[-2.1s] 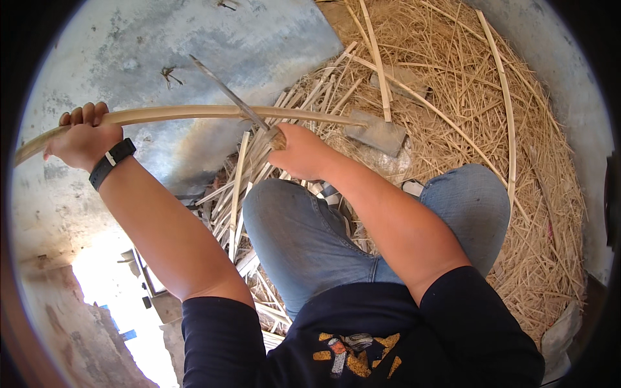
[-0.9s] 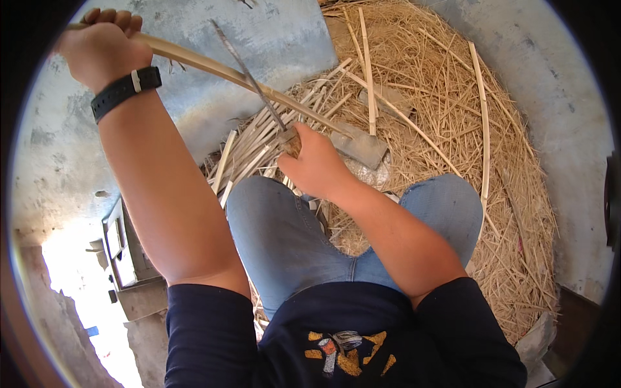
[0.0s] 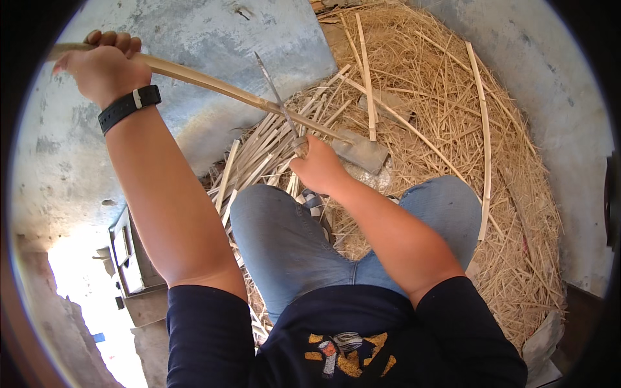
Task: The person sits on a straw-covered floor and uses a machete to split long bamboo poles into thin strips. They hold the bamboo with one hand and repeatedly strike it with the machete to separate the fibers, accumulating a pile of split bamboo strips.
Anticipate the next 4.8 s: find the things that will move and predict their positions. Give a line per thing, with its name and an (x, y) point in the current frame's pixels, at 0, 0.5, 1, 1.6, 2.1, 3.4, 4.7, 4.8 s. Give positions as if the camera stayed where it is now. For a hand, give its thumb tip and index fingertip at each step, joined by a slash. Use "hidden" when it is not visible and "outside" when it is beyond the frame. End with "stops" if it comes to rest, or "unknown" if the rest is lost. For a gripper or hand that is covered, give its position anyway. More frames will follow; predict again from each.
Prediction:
long bamboo strip: (213, 83) (215, 83) (230, 72) (228, 72) (225, 85) (213, 92) (225, 82) (220, 83)
machete with wooden handle: (284, 111) (275, 107) (283, 101) (265, 101) (304, 131) (268, 117) (306, 131) (263, 112)
right hand: (296, 161)/(302, 149) (289, 161)/(294, 149) (290, 156)/(295, 146) (289, 161)/(292, 146) (301, 164)/(306, 155) (282, 169)/(294, 161) (297, 158)/(302, 143) (281, 162)/(282, 142)

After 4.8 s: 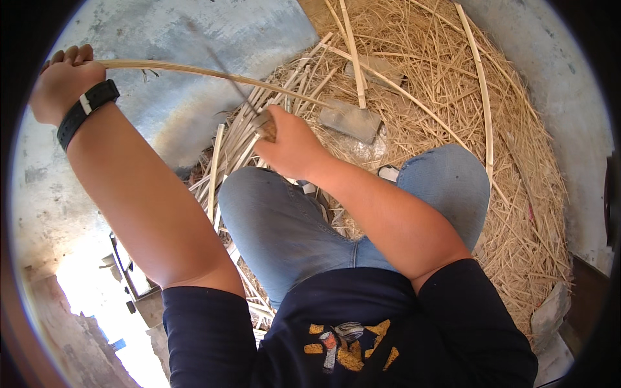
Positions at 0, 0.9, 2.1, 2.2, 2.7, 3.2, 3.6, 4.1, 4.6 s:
long bamboo strip: (189, 69) (185, 91) (176, 109) (178, 105) (172, 110) (184, 100) (183, 99) (183, 97) (181, 103)
machete with wooden handle: (240, 91) (253, 96) (258, 98) (251, 96) (239, 101) (267, 91) (298, 114) (319, 118) (313, 99)
right hand: (264, 141)/(264, 120) (275, 145)/(278, 129) (285, 143)/(281, 135) (285, 144)/(281, 136) (278, 149)/(270, 139) (285, 139)/(283, 132) (300, 141)/(302, 135) (309, 137)/(312, 133) (316, 136)/(321, 139)

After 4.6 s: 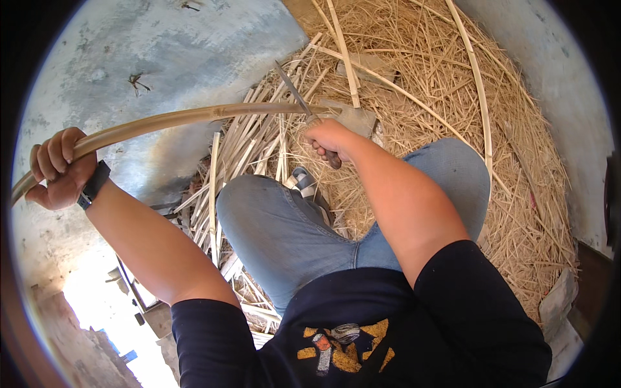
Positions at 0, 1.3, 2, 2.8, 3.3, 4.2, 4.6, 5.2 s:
long bamboo strip: (170, 119) (174, 114) (177, 125) (172, 128) (174, 131) (172, 137) (172, 144) (169, 135)
machete with wooden handle: (302, 103) (293, 102) (290, 104) (294, 105) (295, 109) (274, 113) (276, 128) (248, 114)
right hand: (307, 140)/(313, 142) (297, 138)/(301, 135) (297, 143)/(303, 141) (300, 141)/(305, 140) (299, 138)/(306, 136) (298, 152)/(300, 146) (295, 152)/(296, 142) (279, 156)/(279, 141)

